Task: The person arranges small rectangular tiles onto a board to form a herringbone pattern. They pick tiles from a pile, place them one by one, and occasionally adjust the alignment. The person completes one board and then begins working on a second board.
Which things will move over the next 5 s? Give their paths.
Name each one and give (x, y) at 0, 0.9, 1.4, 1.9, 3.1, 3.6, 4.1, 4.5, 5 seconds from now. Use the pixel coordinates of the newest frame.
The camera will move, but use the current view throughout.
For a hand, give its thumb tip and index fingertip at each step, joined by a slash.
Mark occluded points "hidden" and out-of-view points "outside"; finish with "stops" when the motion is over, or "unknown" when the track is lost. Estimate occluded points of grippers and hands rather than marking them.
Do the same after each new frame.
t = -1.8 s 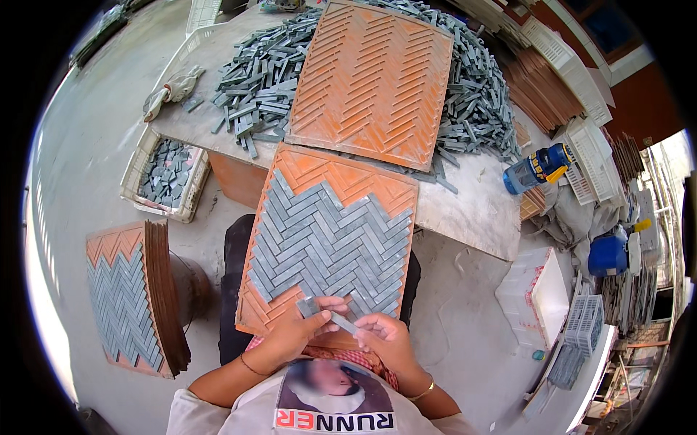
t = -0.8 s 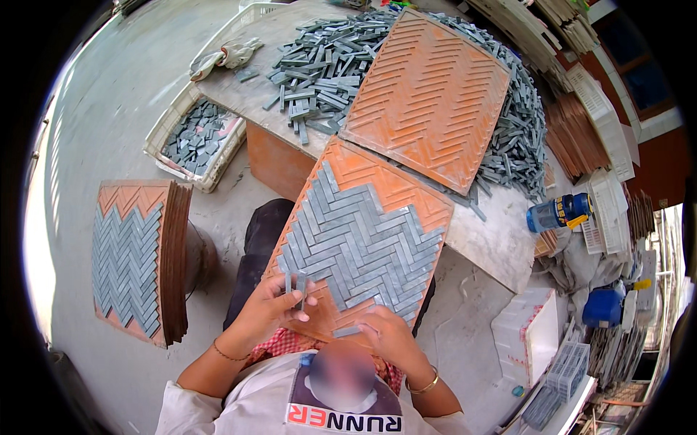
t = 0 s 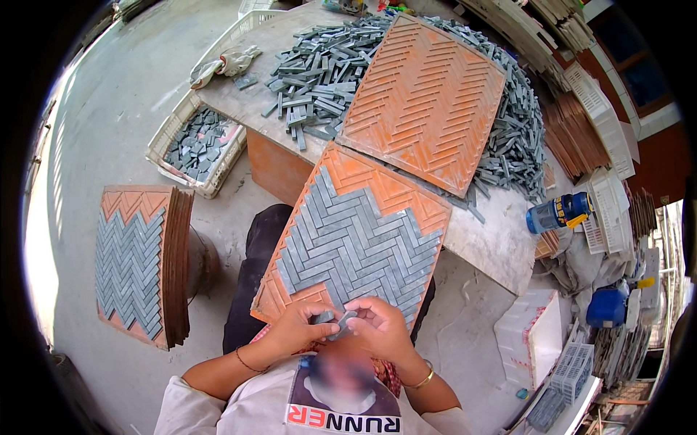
small bunch of grey tiles: (322, 319) (300, 291) (318, 303) (346, 313) hidden hidden hidden hidden hidden
left hand: (337, 327)/(340, 321) (309, 296)/(319, 294) (310, 283)/(337, 292) (325, 299)/(349, 306) (334, 328)/(340, 320) (357, 341)/(371, 302) (372, 295)/(377, 247) (365, 269)/(369, 225) (366, 269)/(370, 227)
right hand: (349, 319)/(347, 304) (348, 333)/(347, 317) (353, 321)/(349, 306) (358, 310)/(356, 295) (368, 318)/(367, 314) (429, 274)/(436, 260) (380, 281)/(405, 248) (468, 216)/(476, 205) (470, 223)/(470, 221)

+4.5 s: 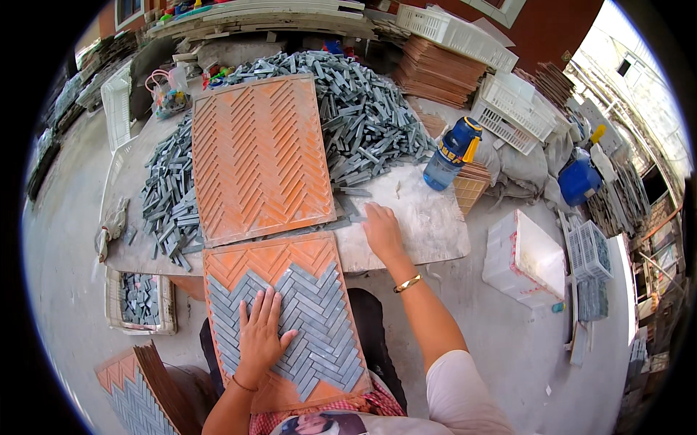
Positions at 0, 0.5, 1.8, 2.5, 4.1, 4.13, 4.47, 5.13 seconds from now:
small bunch of grey tiles: hidden (366, 229) (359, 247) (250, 378) (229, 382) (230, 382) (254, 382) (218, 382)
grey rectangular tile: hidden hidden hidden hidden (248, 383) (249, 383) (276, 383) (308, 392)
left hand: (297, 332)/(276, 295) (297, 331)/(277, 297) (303, 325)/(276, 289) (262, 381)/(254, 367) (244, 384)/(241, 373) (245, 385)/(242, 374) (270, 383)/(270, 375) (224, 384)/(227, 370)
right hand: (363, 224)/(364, 210) (373, 226)/(373, 223) (361, 263)/(371, 249) (294, 346)/(294, 343) (297, 373)/(278, 364) (298, 373)/(278, 364) (276, 374)/(269, 365) (314, 391)/(306, 388)

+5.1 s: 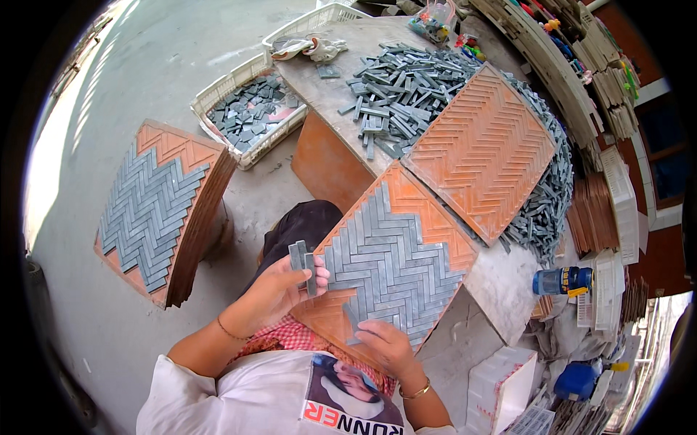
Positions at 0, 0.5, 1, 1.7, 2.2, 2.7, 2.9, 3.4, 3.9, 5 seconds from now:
small bunch of grey tiles: (302, 262) (304, 265) (310, 272) (318, 281) (330, 291) (292, 255) (290, 251) (299, 258) (314, 285) (294, 262)
grey rectangular tile: (357, 337) (354, 327) (348, 327) (352, 314) hidden hidden hidden hidden hidden hidden
grey rectangular tile: hidden hidden hidden hidden (342, 312) (343, 294) (337, 294) (335, 293) hidden hidden
grey rectangular tile: hidden hidden hidden hidden hidden hidden hidden hidden (340, 293) (327, 302)
right hand: (361, 340)/(361, 333) (359, 323)/(360, 316) (345, 324)/(344, 307) (343, 331)/(355, 297) (348, 297)/(351, 289) (361, 297)/(364, 293) (353, 299)/(356, 294) (345, 298)/(346, 291) (354, 283)/(356, 277) (337, 306)/(340, 301)

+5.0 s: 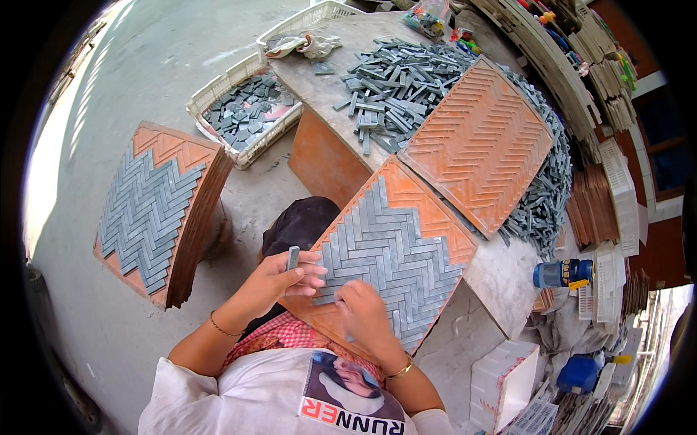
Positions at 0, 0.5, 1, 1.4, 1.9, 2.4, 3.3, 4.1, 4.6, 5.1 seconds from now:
small bunch of grey tiles: (292, 260) (294, 271) (322, 299) (320, 309) (321, 309) (318, 308) hidden hidden hidden hidden
grey rectangular tiles: hidden hidden hidden hidden hidden hidden hidden (499, 235) (490, 231) (371, 297)
left hand: (305, 269)/(318, 258) (291, 252)/(320, 263) (296, 265)/(309, 264) (303, 280)/(310, 271) (297, 314)/(295, 308) (302, 313)/(302, 305) (300, 317)/(300, 311) (316, 319)/(330, 284) (320, 322)/(332, 283) (361, 309)/(368, 293)
right hand: (336, 303)/(339, 298) (325, 299)/(332, 286) (335, 303)/(336, 297) (335, 313)/(335, 308) (349, 307)/(351, 298) (335, 314)/(335, 306) (329, 314)/(333, 304) (487, 250)/(490, 249) (483, 238)/(492, 235) (371, 300)/(376, 290)

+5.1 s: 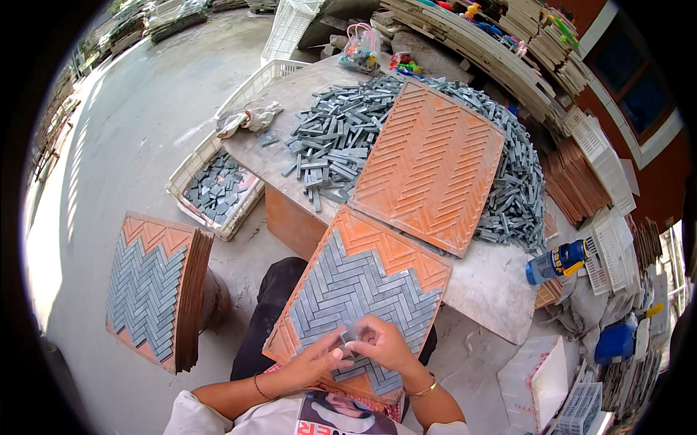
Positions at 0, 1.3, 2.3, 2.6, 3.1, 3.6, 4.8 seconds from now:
grey rectangular tiles: (348, 339) (239, 315) (288, 342) (289, 332) (287, 330) (291, 334) hidden
left hand: (341, 352)/(350, 335) (252, 315)/(259, 313) (291, 347)/(304, 332) (266, 328)/(272, 313) (273, 333)/(278, 320) (276, 333)/(280, 321) (292, 333)/(282, 330)
right hand: (353, 341)/(358, 331) (312, 342)/(298, 308) (292, 332)/(288, 321) (306, 350)/(301, 342) (292, 339)/(283, 321) (299, 331)/(294, 321) (316, 332)/(315, 327)

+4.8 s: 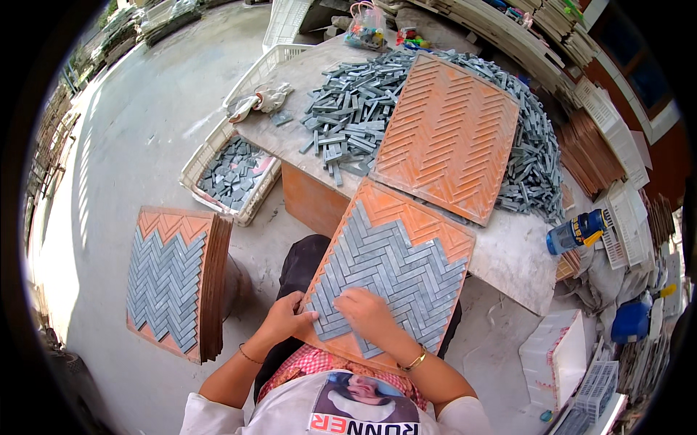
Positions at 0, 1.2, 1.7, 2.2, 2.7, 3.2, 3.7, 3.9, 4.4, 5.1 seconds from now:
left hand: (317, 313)/(307, 310) (364, 298)/(355, 253) (374, 255)/(361, 212) (408, 287)/(399, 239) (404, 263)/(399, 221) (403, 293)/(402, 247) (404, 313)/(406, 267) (408, 314)/(409, 270) (419, 322)/(419, 280) (396, 308)/(389, 263)
right hand: (341, 310)/(340, 305) (424, 272)/(423, 266) (449, 289)/(449, 284) (457, 302)/(457, 298) (461, 300)/(460, 296) (452, 288)/(452, 284) (425, 290)/(448, 262) (426, 291)/(449, 261) (455, 282)/(467, 256) (462, 275)/(469, 253)

